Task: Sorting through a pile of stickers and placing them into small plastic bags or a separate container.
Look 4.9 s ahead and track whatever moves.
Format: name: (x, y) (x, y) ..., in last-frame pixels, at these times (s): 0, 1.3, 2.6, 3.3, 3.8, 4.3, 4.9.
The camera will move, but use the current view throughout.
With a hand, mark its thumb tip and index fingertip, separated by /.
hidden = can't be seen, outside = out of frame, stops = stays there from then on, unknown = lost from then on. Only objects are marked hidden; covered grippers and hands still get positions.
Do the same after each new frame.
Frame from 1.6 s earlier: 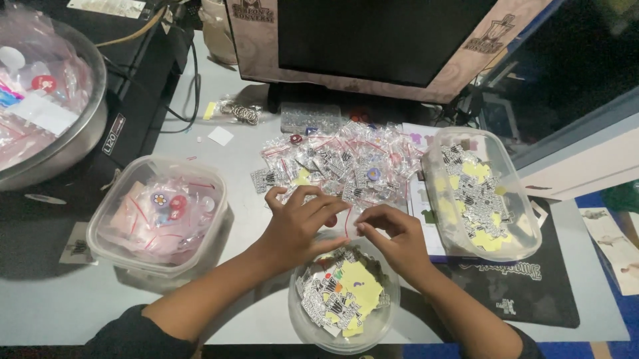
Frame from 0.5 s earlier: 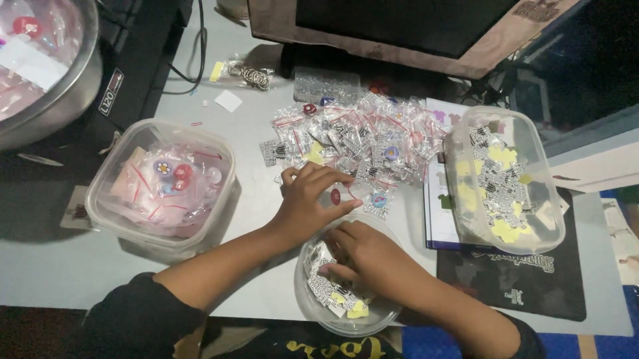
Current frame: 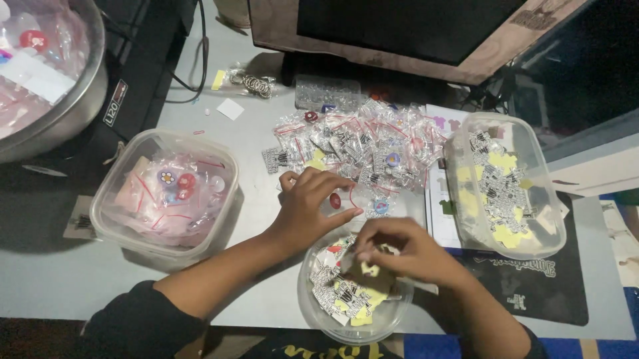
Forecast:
small zip bag with red charm: (340, 201) (349, 204) (353, 213) (358, 215) (358, 220) (326, 186) (334, 193)
black-and-white logo sticker: (348, 260) (368, 204) (366, 211) hidden hidden hidden hidden
left hand: (358, 213)/(352, 187) (358, 212)/(356, 190) (363, 219)/(365, 199) (367, 224)/(372, 204) (369, 227)/(371, 203) (349, 194)/(339, 160) (355, 206)/(348, 170)
right hand: (362, 256)/(360, 248) (372, 203)/(369, 207) (375, 212)/(370, 206) (366, 214)/(363, 209) (364, 216)/(365, 205) (332, 284)/(327, 265) (353, 255)/(349, 245)

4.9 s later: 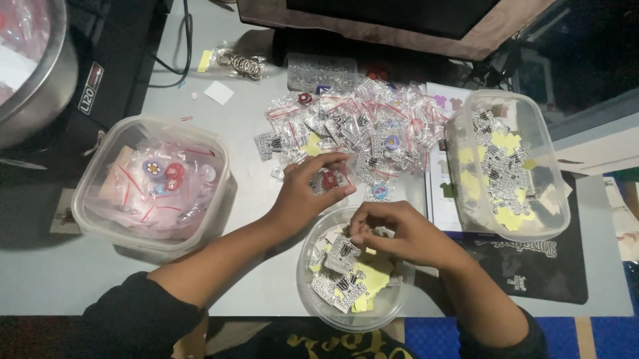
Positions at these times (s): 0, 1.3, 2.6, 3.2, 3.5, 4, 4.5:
small zip bag with red charm: (330, 179) (343, 192) (353, 203) (351, 204) (350, 194) (351, 193) (357, 181)
black-and-white logo sticker: (342, 253) (376, 181) (371, 191) (381, 191) (381, 188) hidden hidden
left hand: (353, 192)/(345, 154) (358, 205)/(359, 173) (368, 215)/(372, 183) (365, 213)/(371, 182) (354, 200)/(357, 173) (359, 200)/(360, 175) (359, 195)/(354, 159)
right hand: (351, 244)/(347, 233) (372, 188)/(382, 167) (365, 197)/(364, 183) (367, 206)/(368, 195) (366, 198)/(367, 190) (367, 202)/(371, 192) (370, 198)/(373, 188)

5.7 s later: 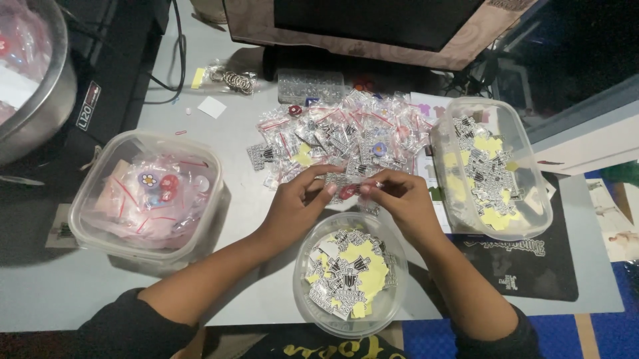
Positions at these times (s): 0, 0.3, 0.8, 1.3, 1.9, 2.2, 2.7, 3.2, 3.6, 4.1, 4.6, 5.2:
small zip bag with red charm: (346, 189) (347, 192) (348, 191) (342, 183) (335, 192) (315, 182) (327, 188) (339, 200) (341, 207) (344, 213) stops
left hand: (337, 188)/(347, 171) (338, 191)/(347, 172) (334, 190)/(345, 171) (328, 181)/(329, 150) (343, 204)/(340, 176) (332, 186)/(328, 162) (346, 206)/(342, 169) (353, 222)/(354, 184) (356, 225)/(358, 191) (359, 226)/(361, 195) (358, 224)/(358, 194) (360, 229)/(362, 203)
right hand: (359, 191)/(360, 184) (357, 195)/(359, 187) (358, 190)/(360, 185) (364, 186)/(367, 174) (356, 196)/(359, 192) (333, 268)/(333, 256) (378, 190)/(382, 174) (359, 199)/(363, 174) (352, 208)/(349, 183) (352, 208)/(356, 204) (349, 207)/(350, 200) (354, 218)/(357, 211)

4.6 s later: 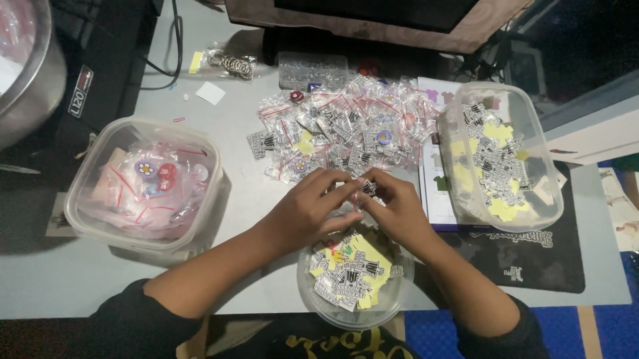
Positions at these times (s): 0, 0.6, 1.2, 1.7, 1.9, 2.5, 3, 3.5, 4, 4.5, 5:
small zip bag with red charm: (346, 204) (350, 205) (347, 194) (344, 187) (341, 180) (343, 178) (343, 185) (332, 170) (341, 173) (364, 159) (375, 143)
left hand: (360, 215)/(361, 184) (363, 220)/(365, 193) (356, 204)/(348, 166) (341, 181)/(338, 170) (337, 178)/(333, 160) (344, 184)/(340, 154) (344, 177)/(348, 157) (324, 160)/(325, 153) (334, 168)/(339, 171) (367, 161)/(365, 166) (365, 142)/(366, 138)
right hand: (352, 198)/(353, 190) (357, 208)/(360, 201) (355, 197)/(363, 192) (354, 195)/(362, 186) (359, 185)/(357, 179) (360, 183)/(361, 172) (360, 182)/(365, 177) (368, 175)/(372, 168) (359, 178)/(361, 176) (389, 158)/(387, 163) (391, 145)/(399, 138)

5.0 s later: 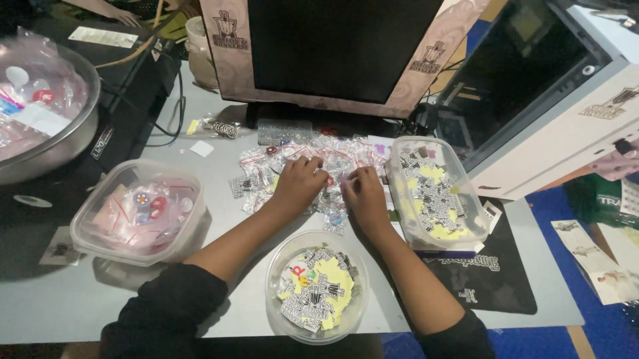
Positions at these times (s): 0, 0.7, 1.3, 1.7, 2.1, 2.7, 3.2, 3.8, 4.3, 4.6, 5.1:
small zip bag with red charm: (158, 205) hidden hidden hidden hidden (251, 200) (308, 200) (307, 205) (301, 204) stops
left hand: (323, 180)/(323, 177) (179, 190)/(185, 183) (146, 208)/(149, 200) (113, 179)/(118, 171) (144, 186)/(149, 175) (222, 203)/(230, 198) (299, 207)/(296, 191) (311, 218)/(309, 191) (307, 217)/(303, 192) stops
right hand: (343, 181)/(349, 176) (314, 200)/(323, 170) (334, 189)/(340, 163) (340, 189)/(346, 167) (327, 197)/(328, 179) (331, 199)/(319, 198) (320, 201)/(315, 202) (310, 213)/(314, 210) (314, 206)/(315, 203) (317, 209)/(317, 200) (302, 268)/(303, 268)

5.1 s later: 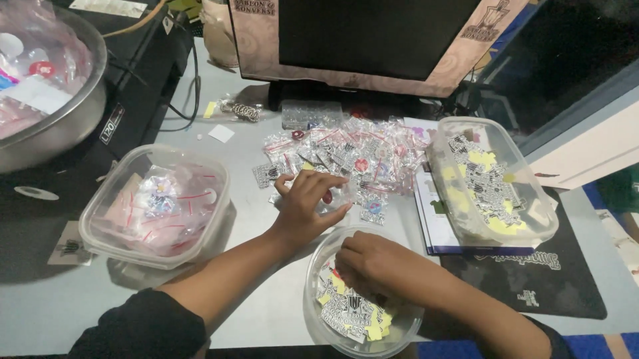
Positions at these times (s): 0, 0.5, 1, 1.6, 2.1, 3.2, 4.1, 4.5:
small zip bag with red charm: (333, 195) (332, 195) (332, 196) (337, 195) (341, 199) (347, 200) (345, 199) (341, 196)
black-and-white logo sticker: hidden hidden (350, 249) (364, 201) (361, 196) (367, 192) (365, 192) (357, 193)
right hand: (346, 270)/(349, 270) (340, 262)/(340, 259) (358, 236)/(356, 233) (372, 195)/(377, 194) (361, 204)/(361, 195) (361, 197)/(356, 181) (363, 206)/(354, 195) (353, 194)/(345, 192)

